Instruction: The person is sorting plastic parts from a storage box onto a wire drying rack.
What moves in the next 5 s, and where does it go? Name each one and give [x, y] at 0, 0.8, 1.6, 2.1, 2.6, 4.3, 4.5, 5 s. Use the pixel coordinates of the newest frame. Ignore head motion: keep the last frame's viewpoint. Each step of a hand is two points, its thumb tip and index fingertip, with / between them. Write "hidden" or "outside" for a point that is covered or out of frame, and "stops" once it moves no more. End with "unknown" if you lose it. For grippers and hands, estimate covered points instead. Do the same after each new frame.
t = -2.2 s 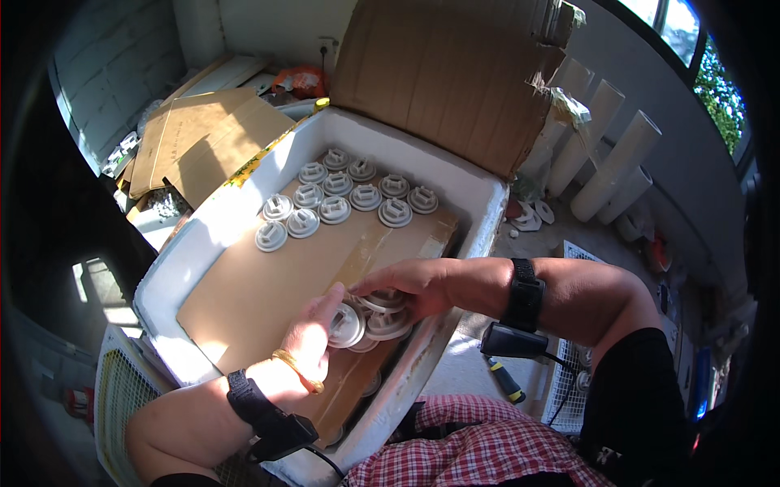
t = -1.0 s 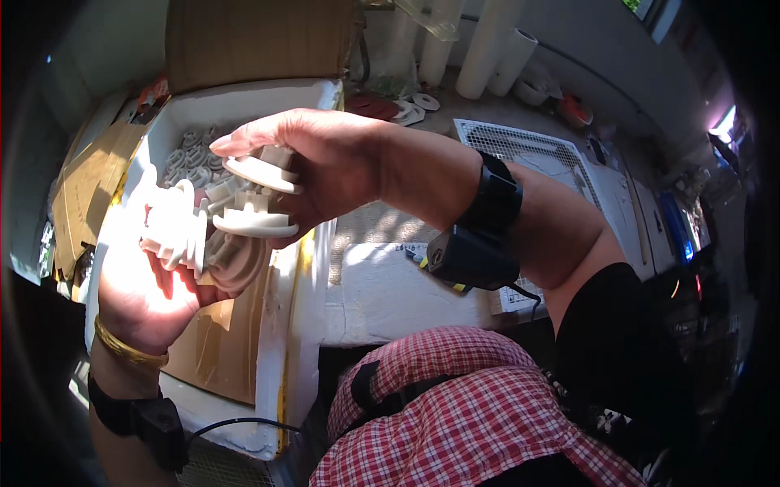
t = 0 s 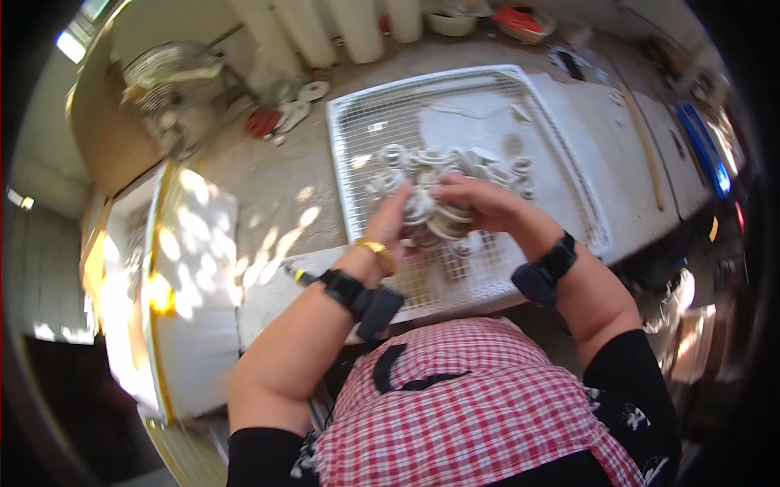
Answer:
round white plastic part: hidden hidden [405, 163] [384, 104] [377, 99] [381, 106] [382, 106] [378, 101]
round white plastic part: hidden [425, 204] [399, 226] [360, 177] [367, 151] [384, 154] [385, 153] [379, 148]
left hand: [415, 178]/[434, 196] [421, 194]/[423, 197] [399, 237]/[400, 216] [358, 178]/[360, 171] [362, 152]/[365, 147] [374, 156]/[378, 156] stops
right hand: [440, 190]/[434, 189] [440, 203]/[453, 187] [414, 165]/[400, 150] [385, 111]/[385, 96] [374, 107]/[371, 92] [385, 107]/[381, 96] [388, 107]/[382, 99] [375, 145]/[385, 133]

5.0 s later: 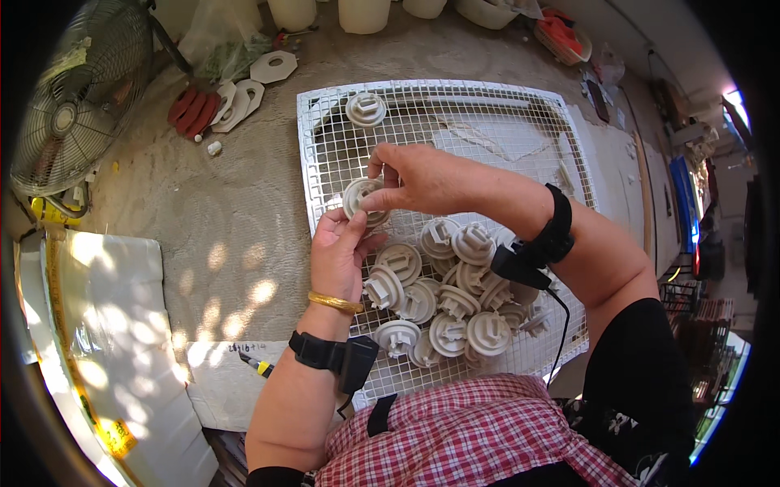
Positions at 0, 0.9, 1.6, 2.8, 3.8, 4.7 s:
round white plastic part: [366, 201] [413, 110] stops
round white plastic part: [440, 237] [440, 237] [440, 240] [457, 110] stops
round white plastic part: hidden hidden hidden [466, 219] [484, 173] [499, 110]
left hand: [357, 212]/[358, 204] [361, 221]/[366, 215] [433, 302]/[425, 271] [424, 301]/[413, 265] [278, 222]/[249, 204] [274, 222]/[249, 207]
right hand: [368, 209]/[379, 174] [428, 112]/[417, 101] [443, 251]/[442, 222] [463, 224]/[455, 197] [483, 184]/[488, 164] [509, 114]/[501, 103]

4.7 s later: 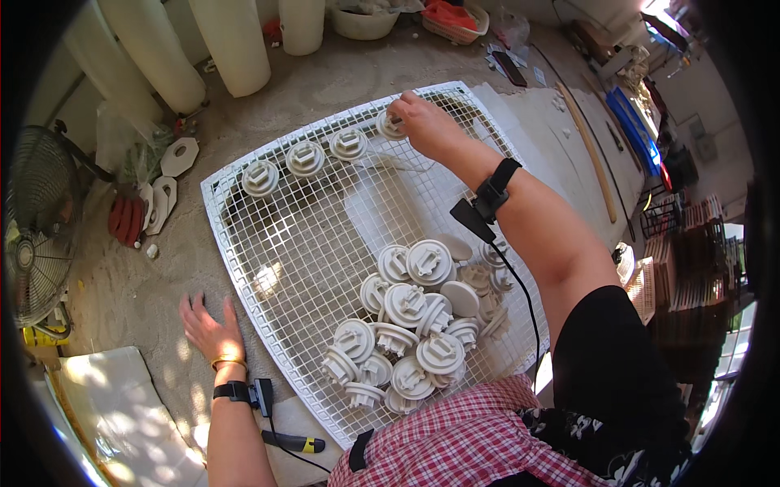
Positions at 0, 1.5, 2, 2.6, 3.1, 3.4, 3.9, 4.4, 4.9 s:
round white plastic part: hidden [468, 169] [458, 161] [421, 112] stops
round white plastic part: [429, 262] [429, 262] [429, 262] [429, 262] [429, 262] [429, 262] [455, 179] [441, 194] [452, 108]
right hand: [405, 124]/[394, 116] [467, 162]/[457, 151] [454, 159]/[470, 152] [432, 113]/[418, 102] [428, 111]/[413, 101] [437, 245]/[403, 219] [453, 188]/[470, 180] [457, 198]/[438, 189] [459, 110]/[457, 99]

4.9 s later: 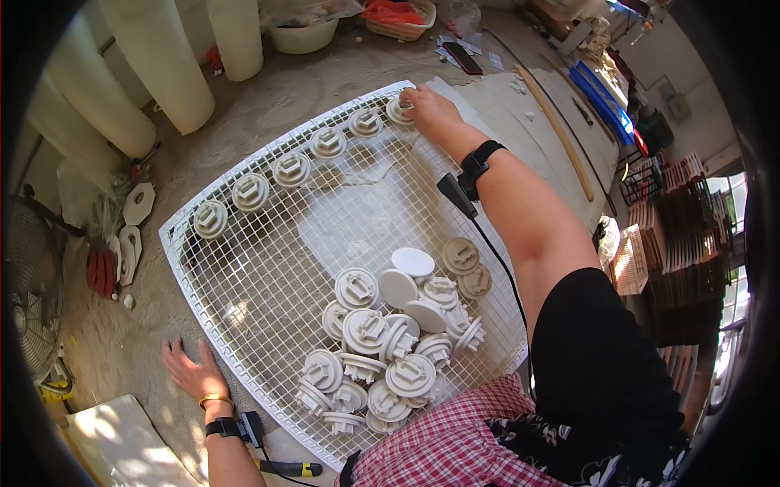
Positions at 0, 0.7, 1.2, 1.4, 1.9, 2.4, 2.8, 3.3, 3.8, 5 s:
round white plastic part: [328, 142] [328, 142] [328, 142] [328, 142] [328, 142] [328, 142] [328, 142] [341, 133] stops
round white plastic part: [401, 111] [398, 111] [395, 111] [399, 110] [396, 196] stops
right hand: [408, 113]/[405, 101] [374, 129]/[364, 116] [404, 102]/[396, 81] [402, 117]/[398, 94] [407, 196]/[397, 177] [365, 137]/[363, 111] [376, 114]/[374, 89] [343, 142]/[341, 123] [293, 185]/[282, 162] [217, 232]/[192, 211]

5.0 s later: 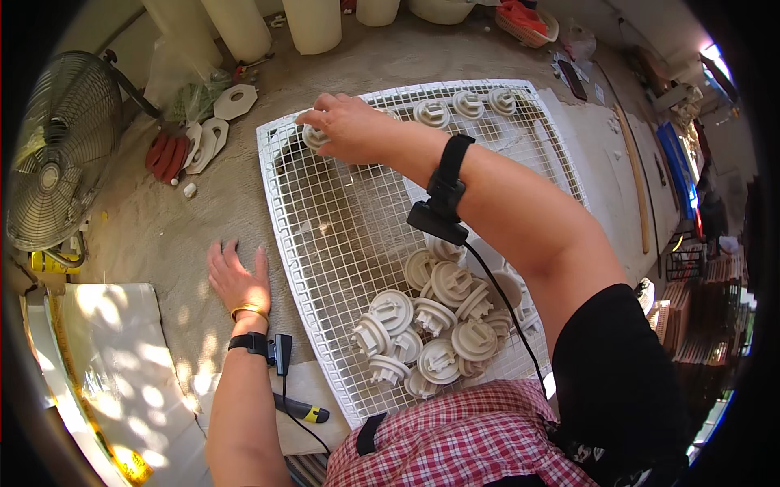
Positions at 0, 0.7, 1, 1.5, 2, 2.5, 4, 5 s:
round white plastic part: [444, 243] [444, 243] [445, 241] [436, 228] [309, 181] [308, 190] stops
left hand: [258, 253]/[231, 243] [257, 249]/[229, 239] [256, 250]/[227, 237] [370, 332]/[319, 290] [410, 357]/[393, 310] [408, 356]/[397, 317] [400, 344]/[394, 318] [394, 341]/[389, 323]
right hand: [321, 150]/[301, 121] [346, 139]/[328, 115] [439, 231]/[447, 208] [441, 229]/[431, 207] [320, 181]/[304, 162] [317, 194]/[306, 173] [375, 173]/[367, 161] [449, 267]/[438, 244]

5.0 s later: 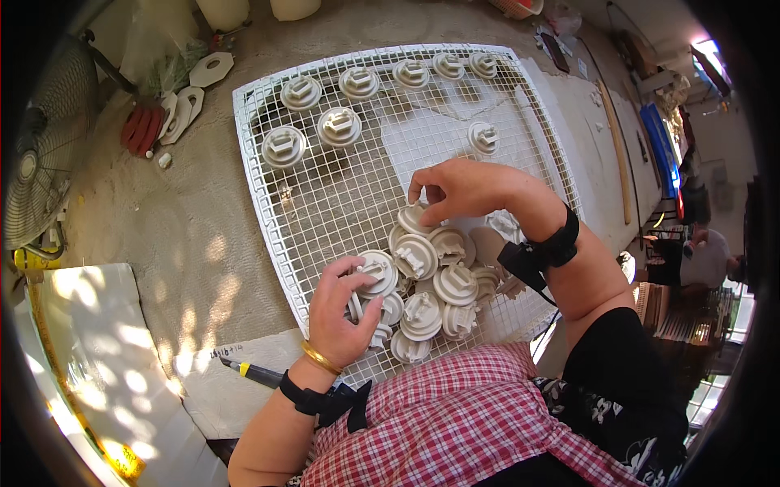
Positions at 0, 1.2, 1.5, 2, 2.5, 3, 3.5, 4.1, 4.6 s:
round white plastic part: [339, 127] [339, 127] [339, 127] [339, 127] [339, 127] [344, 127] [362, 122] [364, 129] hidden
round white plastic part: [418, 218] [408, 122] [407, 130] [406, 109] [420, 110] stops
right hand: [429, 222]/[418, 200] [410, 123]/[403, 102] [420, 131]/[407, 110] [418, 113]/[414, 100] [427, 109]/[425, 92] [349, 136]/[341, 115] [370, 126]/[362, 109] [320, 100]/[300, 77] [291, 141]/[286, 120]

